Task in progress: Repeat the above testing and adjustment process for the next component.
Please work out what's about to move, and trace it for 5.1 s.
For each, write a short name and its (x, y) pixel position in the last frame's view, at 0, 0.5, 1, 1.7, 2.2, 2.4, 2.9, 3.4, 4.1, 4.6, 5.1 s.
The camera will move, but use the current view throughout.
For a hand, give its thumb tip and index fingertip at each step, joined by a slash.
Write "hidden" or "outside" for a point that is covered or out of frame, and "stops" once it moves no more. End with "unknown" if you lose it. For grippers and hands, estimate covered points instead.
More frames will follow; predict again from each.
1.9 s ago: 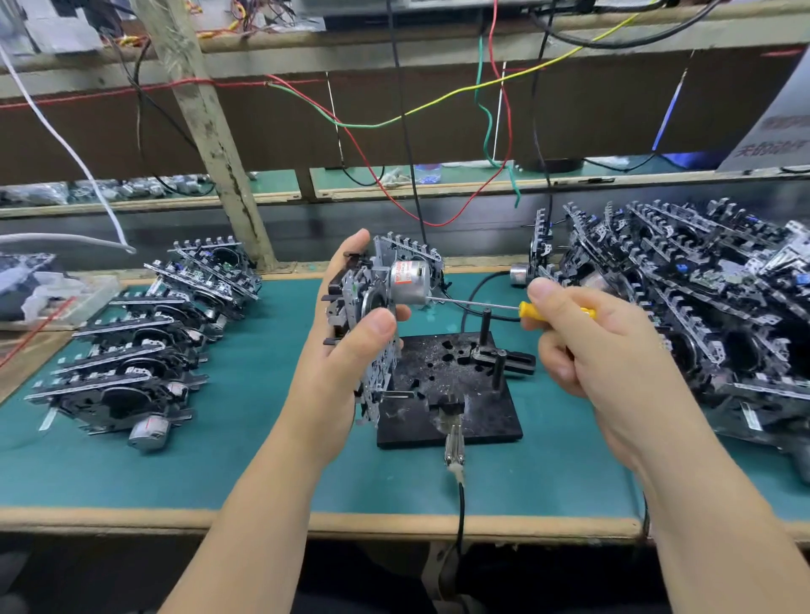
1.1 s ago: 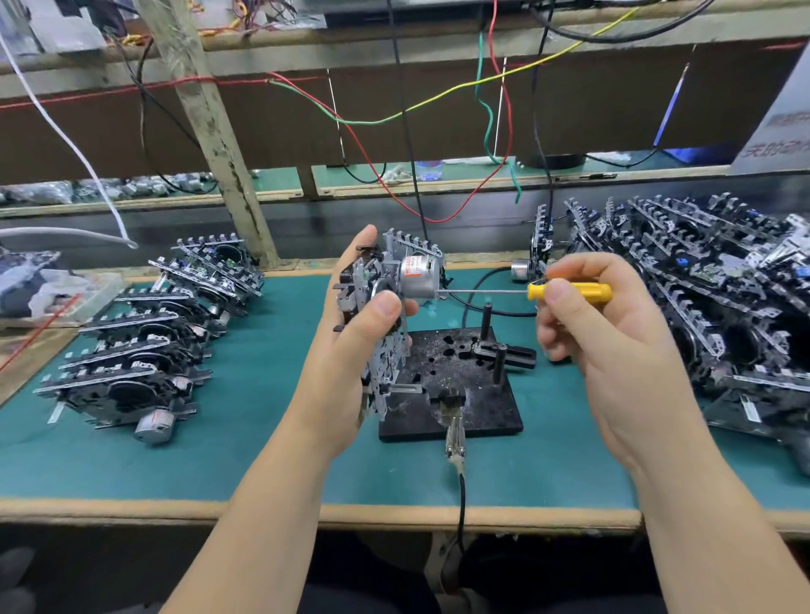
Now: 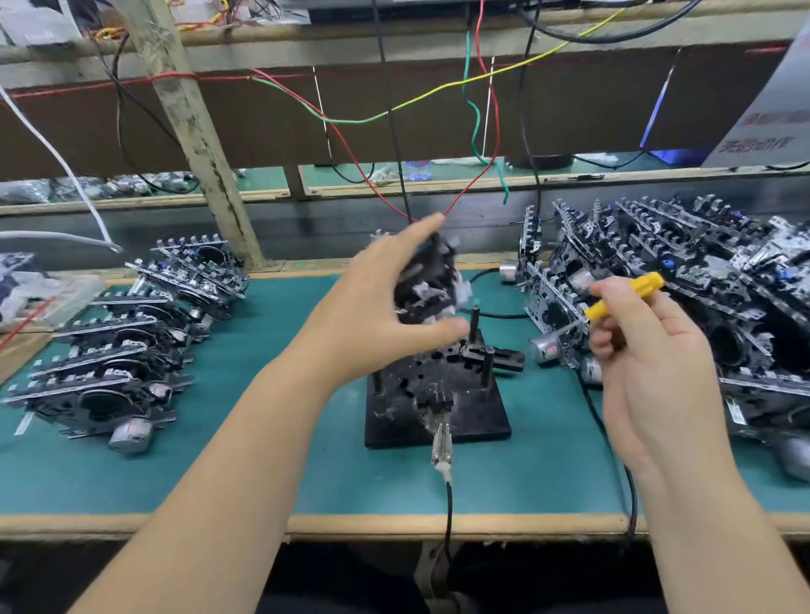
cassette deck mechanism with test tape: (424, 285) (454, 338) (429, 332) stops
yellow-handled screwdriver: (605, 306) (565, 318) (507, 297) (509, 334) (511, 339) (512, 340) (510, 343) stops
metal test probe connector with cable: (442, 448) (442, 448) (442, 448) (436, 386) stops
left hand: (464, 323)/(443, 215) (474, 375)/(470, 278) (416, 357)/(411, 278) (450, 391)/(427, 331) (452, 395)/(422, 329) (456, 394)/(425, 327) (457, 398)/(426, 328) stops
right hand: (604, 281)/(598, 289) (539, 314)/(527, 331) (486, 344)/(483, 308) (486, 378)/(480, 339) (474, 372)/(467, 331) (476, 369)/(480, 342) (471, 371)/(464, 317) (457, 363)/(465, 316) stops

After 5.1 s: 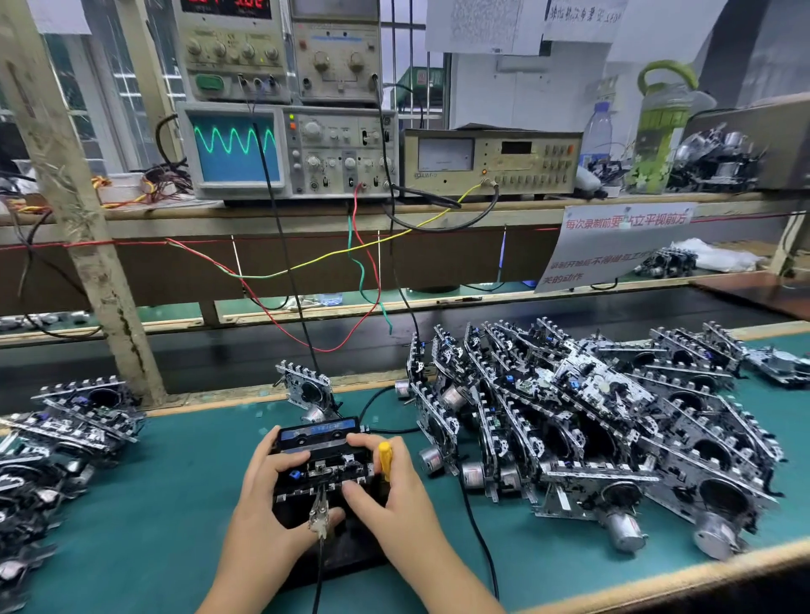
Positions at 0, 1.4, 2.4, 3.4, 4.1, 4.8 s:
cassette deck mechanism with test tape: (321, 461) (331, 459) (262, 471) (255, 474) (247, 475) (325, 435)
yellow-handled screwdriver: (385, 461) (435, 436) (390, 430) (390, 423) (387, 430) (445, 422)
metal test probe connector with cable: (320, 514) (326, 577) stops
left hand: (344, 521)/(317, 461) (318, 466)/(316, 449) (239, 427)/(296, 424) (268, 464)/(261, 401) (255, 461)/(254, 400) (350, 472)/(338, 378)
right hand: (346, 487)/(352, 441) (412, 441)/(411, 449) (392, 415)/(386, 429) (390, 406)/(399, 410) (398, 413)/(394, 426) (429, 421)/(441, 424)

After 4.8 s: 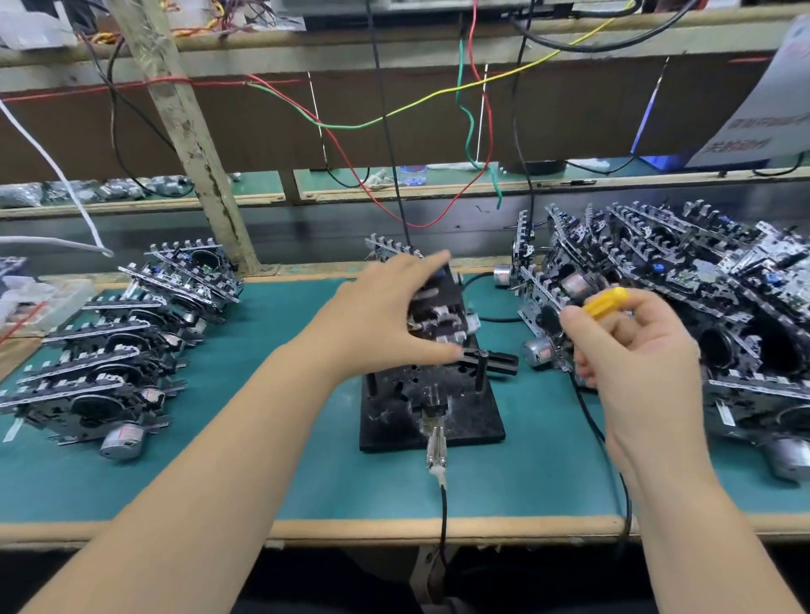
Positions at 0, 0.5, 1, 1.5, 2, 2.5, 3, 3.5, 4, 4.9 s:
cassette deck mechanism with test tape: (433, 310) (442, 336) (434, 330) (425, 337) stops
yellow-handled screwdriver: (595, 308) (559, 345) (499, 330) (494, 349) stops
metal test probe connector with cable: (437, 449) (437, 449) (437, 449) (434, 398) (431, 393) (432, 386) (432, 388) (434, 389) (434, 388) (446, 388)
left hand: (463, 352)/(447, 249) (472, 372)/(461, 277) (450, 343)/(444, 287) (435, 399)/(408, 327) (438, 397)/(404, 329) (441, 393)/(414, 331) (438, 395)/(413, 338) (440, 399)/(414, 334) (441, 401)/(419, 339) (455, 402)/(417, 331)
right hand: (570, 304)/(591, 309) (560, 321)/(548, 341) (481, 330)/(465, 326) (463, 370)/(456, 323) (451, 378)/(450, 336) (454, 375)/(460, 315) (455, 371)/(461, 314) (456, 368)/(461, 319) (460, 367)/(461, 328) (464, 367)/(461, 330)

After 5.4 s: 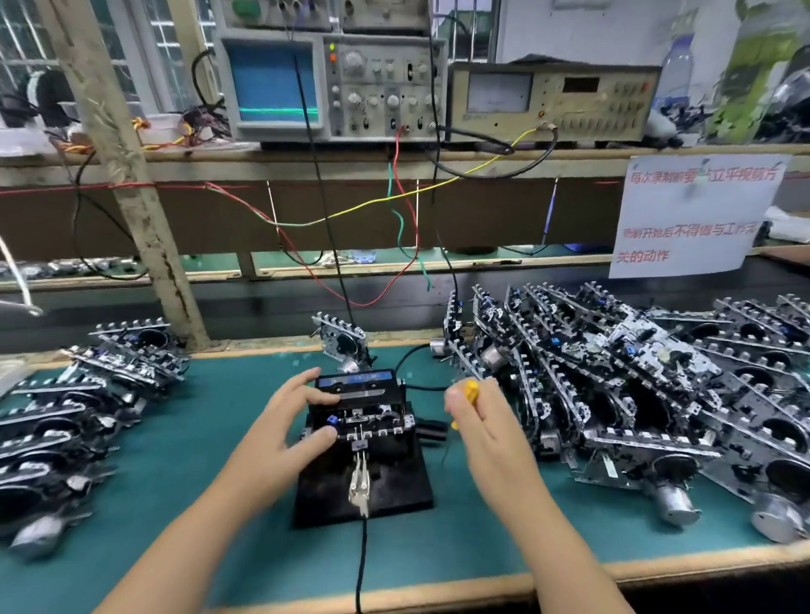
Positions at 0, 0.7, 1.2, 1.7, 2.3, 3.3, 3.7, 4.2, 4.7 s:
cassette deck mechanism with test tape: (363, 408) (324, 374) (291, 418) (297, 428) (298, 417) (376, 408) (374, 411) (376, 412) (353, 409)
yellow-handled screwdriver: (466, 398) (475, 374) (432, 389) (432, 389) (447, 386) (484, 402) (472, 396) (448, 379) (430, 415)
left hand: (335, 434)/(339, 401) (330, 349)/(353, 336) (276, 385)/(320, 371) (292, 406)/(311, 362) (289, 393)/(315, 364) (396, 440)/(389, 350) (397, 445)/(386, 352) (401, 449)/(391, 352) (354, 485)/(346, 404)
right hand: (446, 390)/(451, 417) (462, 362)/(462, 367) (413, 377)/(414, 384) (416, 379)/(416, 384) (434, 373)/(434, 378) (472, 391)/(461, 392) (459, 385)/(449, 389) (426, 370)/(424, 375) (398, 428)/(410, 412)

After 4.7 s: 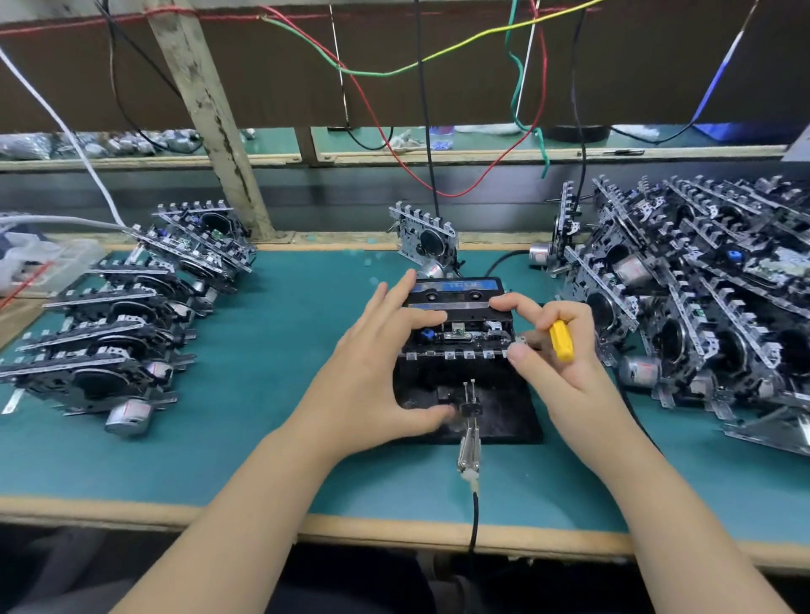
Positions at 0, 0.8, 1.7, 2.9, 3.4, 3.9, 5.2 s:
yellow-handled screwdriver: (561, 341) (550, 347) (624, 277) (485, 239) (491, 239) (497, 239) (461, 225)
metal test probe connector with cable: (470, 453) (466, 385) (466, 380) (467, 373) hidden hidden (467, 368)
left hand: (457, 411)/(448, 315) (480, 382)/(450, 312) (483, 383)/(452, 321) (473, 374)/(443, 299) unknown
right hand: (511, 350)/(534, 334) (495, 366)/(521, 333) (588, 250)/(553, 250) (460, 260)/(472, 248) unknown

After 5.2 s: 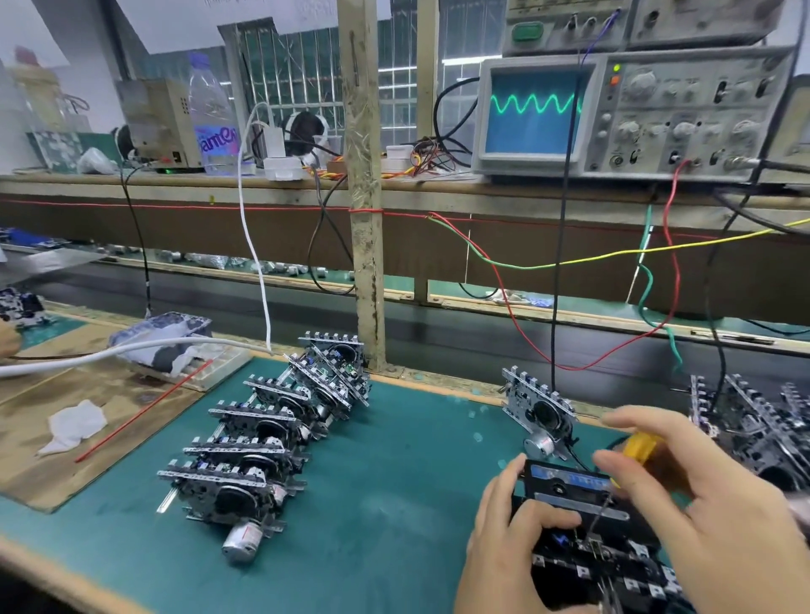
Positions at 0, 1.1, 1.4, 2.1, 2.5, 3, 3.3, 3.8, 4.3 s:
cassette deck mechanism with test tape: (586, 532) (589, 535) (588, 535) (594, 536) (592, 533) (599, 536) stops
yellow-handled screwdriver: (632, 456) (614, 461) (618, 453) (617, 456) (610, 456) (707, 560) (719, 585) (719, 597) (706, 587)
metal test probe connector with cable: (610, 599) outside outside outside (602, 613) stops
left hand: (607, 591)/(585, 526) outside/(584, 525) outside/(582, 524) outside/(584, 527) outside/(584, 530) outside/(584, 523) outside/(581, 521) stops
right hand: (586, 448)/(597, 421) (591, 456)/(594, 452) (585, 447)/(608, 457) (580, 458)/(572, 422) (609, 459)/(583, 419) (663, 562)/(669, 550) (654, 591)/(690, 574) (644, 603)/(680, 583) outside/(684, 583)

